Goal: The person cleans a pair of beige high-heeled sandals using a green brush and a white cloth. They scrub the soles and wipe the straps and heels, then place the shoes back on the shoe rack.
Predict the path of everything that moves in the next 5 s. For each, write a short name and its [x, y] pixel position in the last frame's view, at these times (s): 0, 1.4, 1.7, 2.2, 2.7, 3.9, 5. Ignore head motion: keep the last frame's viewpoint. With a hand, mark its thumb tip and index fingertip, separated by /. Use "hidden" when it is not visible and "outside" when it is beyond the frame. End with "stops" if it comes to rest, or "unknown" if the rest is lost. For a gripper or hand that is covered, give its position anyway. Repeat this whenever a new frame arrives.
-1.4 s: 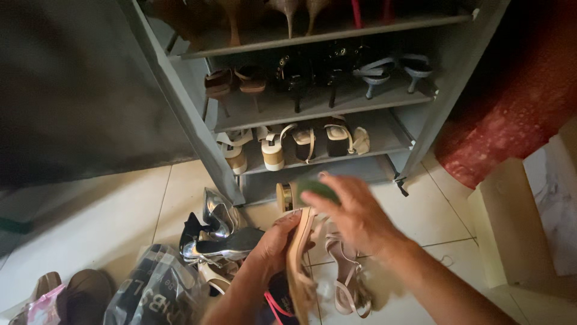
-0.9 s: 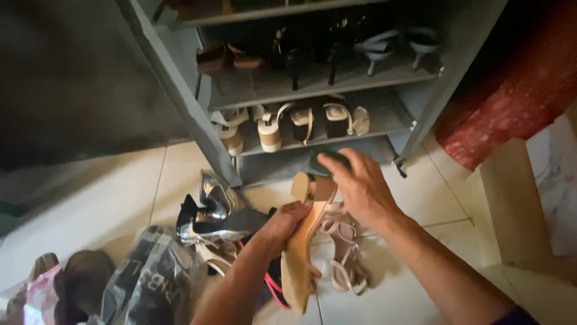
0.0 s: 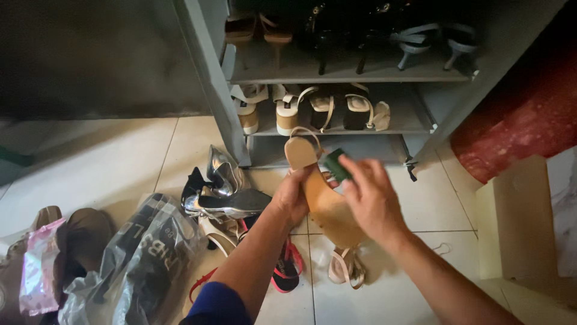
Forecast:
beige block-heel sandal: [319, 190] [296, 197] [297, 223] [301, 221] [298, 223] [318, 217] [325, 213]
green shoe brush: [337, 164] [351, 247] [353, 235] [332, 240] [332, 240] hidden hidden
small white cloth: hidden hidden hidden hidden [360, 263] [365, 168] [373, 159]
left hand: [311, 166]/[320, 158] [300, 174]/[295, 166] [309, 197]/[307, 193] [311, 195]/[311, 198] [306, 190]/[307, 194] [320, 185]/[321, 188] [329, 169]/[330, 176]
right hand: [348, 184]/[346, 159] [360, 246]/[358, 224] [358, 246]/[351, 224] [376, 284]/[371, 269] [357, 284]/[363, 271] [370, 162]/[368, 149] [394, 161]/[387, 152]

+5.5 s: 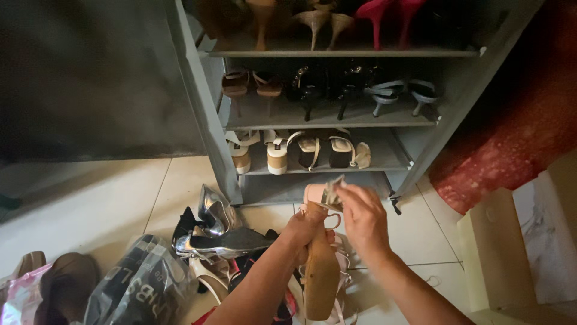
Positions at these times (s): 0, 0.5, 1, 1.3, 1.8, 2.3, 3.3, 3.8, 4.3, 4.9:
small white cloth: [332, 191] [334, 195] [332, 196] [326, 196] [339, 209] [337, 192] [331, 196] [337, 202] [349, 203] [346, 184]
left hand: [323, 207]/[323, 214] [322, 214]/[325, 217] [319, 207]/[322, 213] [322, 214]/[322, 219] [320, 215]/[325, 223] [320, 210]/[322, 217] [312, 204]/[315, 211] [307, 203]/[312, 207] [313, 205]/[314, 213] [323, 210]/[324, 218]
right hand: [347, 201]/[339, 188] [349, 193]/[345, 185] [347, 207]/[339, 198] [339, 193]/[328, 189] [355, 217]/[345, 209] [351, 197]/[340, 192] [339, 198]/[332, 195] [351, 209]/[339, 200] [363, 209]/[350, 202] [359, 191]/[351, 180]

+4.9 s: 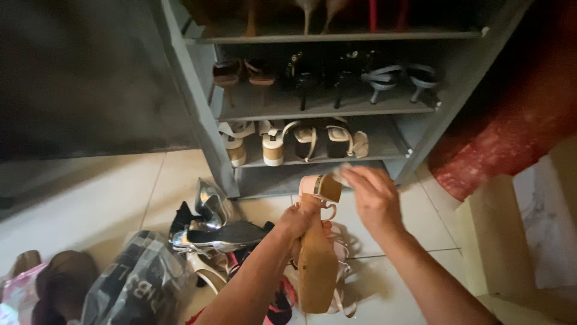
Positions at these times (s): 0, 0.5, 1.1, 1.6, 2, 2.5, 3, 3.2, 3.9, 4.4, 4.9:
beige block-heel sandal: [316, 244] [311, 228] [307, 217] [302, 209] [291, 194] [298, 202] [291, 194] [291, 187] [294, 190] [297, 194] [300, 191]
small white cloth: [341, 174] [322, 193] [301, 192] [296, 201] [294, 218] [306, 197] [292, 219] [298, 217] [295, 219] [306, 205] [313, 204]
left hand: [319, 202]/[320, 209] [306, 188]/[314, 195] [297, 172]/[310, 179] [297, 165]/[307, 170] [273, 168]/[284, 172] [281, 169]/[288, 167] [268, 166]/[272, 166] [279, 166]/[284, 168] [274, 161]/[282, 163] [276, 159]/[286, 162] [277, 156]/[288, 161]
right hand: [354, 181]/[345, 170] [341, 200]/[330, 196] [315, 200]/[304, 195] [306, 202]/[298, 202] [300, 224]/[295, 217] [316, 196]/[311, 186] [303, 230]/[299, 226] [303, 211]/[297, 210] [302, 226]/[301, 218] [318, 208]/[312, 199] [324, 212]/[315, 207]

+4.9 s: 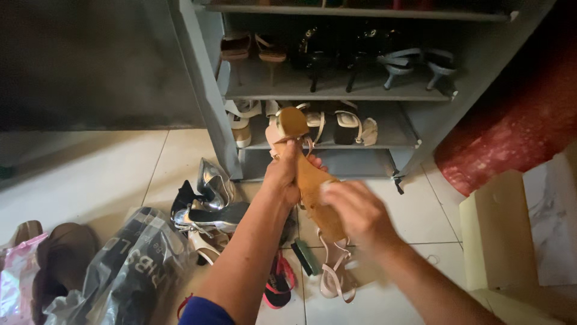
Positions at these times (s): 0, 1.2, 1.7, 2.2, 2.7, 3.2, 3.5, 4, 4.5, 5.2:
beige block-heel sandal: [311, 179] [313, 180] [309, 179] [309, 180] [306, 175] [307, 171] [304, 173] [304, 172] [303, 171] [299, 170]
small white cloth: [326, 191] [336, 188] [323, 188] [324, 194] [307, 200] [311, 198] [306, 201] [307, 204] [307, 196] [321, 203]
left hand: [290, 141]/[301, 148] [293, 141]/[306, 149] [289, 142]/[302, 147] [288, 144]/[299, 150] [286, 143]/[298, 149] [288, 143]/[295, 148] [286, 144]/[295, 150] [283, 141]/[291, 147] [283, 142]/[289, 148] [276, 134]/[287, 141]
right hand: [337, 201]/[328, 195] [354, 191]/[344, 184] [332, 199]/[325, 185] [335, 198]/[327, 197] [322, 212]/[312, 206] [319, 200]/[316, 196] [316, 207]/[309, 199] [321, 215]/[312, 206] [319, 204]/[313, 193] [335, 215]/[323, 210]

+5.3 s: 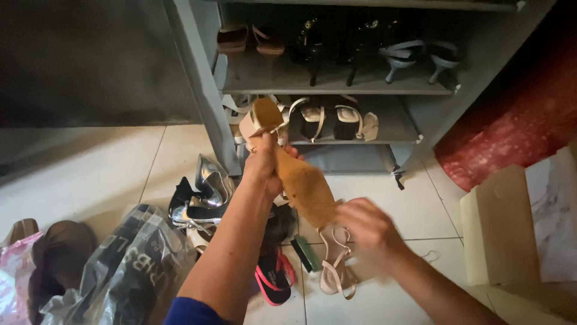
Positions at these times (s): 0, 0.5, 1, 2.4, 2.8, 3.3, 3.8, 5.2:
beige block-heel sandal: [292, 167] [298, 169] [299, 164] [299, 165] [299, 164] [302, 162] [307, 167] [299, 161]
small white cloth: [338, 209] [342, 195] [315, 205] [315, 204] [314, 199] [310, 191] [312, 180] [332, 198]
left hand: [268, 130]/[281, 136] [277, 130]/[293, 138] [281, 129]/[293, 136] [275, 137]/[283, 140] [275, 138]/[283, 142] [285, 137]/[290, 143] [296, 132]/[308, 143] [279, 123]/[293, 128]
right hand: [343, 218]/[334, 216] [345, 205]/[336, 197] [319, 225]/[311, 207] [322, 213]/[316, 203] [324, 207]/[317, 198] [320, 195]/[317, 187] [320, 175]/[314, 170] [340, 212]/[331, 202]

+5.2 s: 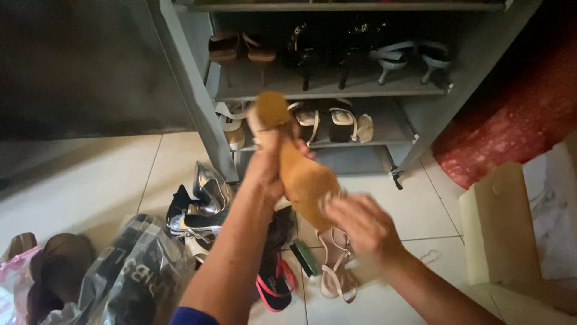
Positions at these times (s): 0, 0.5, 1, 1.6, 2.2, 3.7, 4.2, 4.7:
beige block-heel sandal: [296, 164] [292, 162] [303, 178] [287, 165] [290, 162] [331, 209] [324, 218] [330, 187]
small white cloth: [328, 200] [330, 207] [307, 160] [319, 186] [325, 217] [353, 155] [376, 158] [379, 205]
left hand: [273, 127]/[288, 132] [266, 123]/[285, 125] [291, 141]/[313, 131] [272, 125]/[294, 120] [262, 122]/[287, 126] [332, 172]/[333, 179] [326, 180]/[327, 190] [336, 188]/[330, 186]
right hand: [337, 215]/[328, 205] [333, 214]/[327, 208] [321, 174]/[309, 166] [334, 209]/[325, 189] [326, 230]/[318, 220] [369, 164]/[357, 158] [386, 165]/[377, 158] [393, 214]/[381, 206]

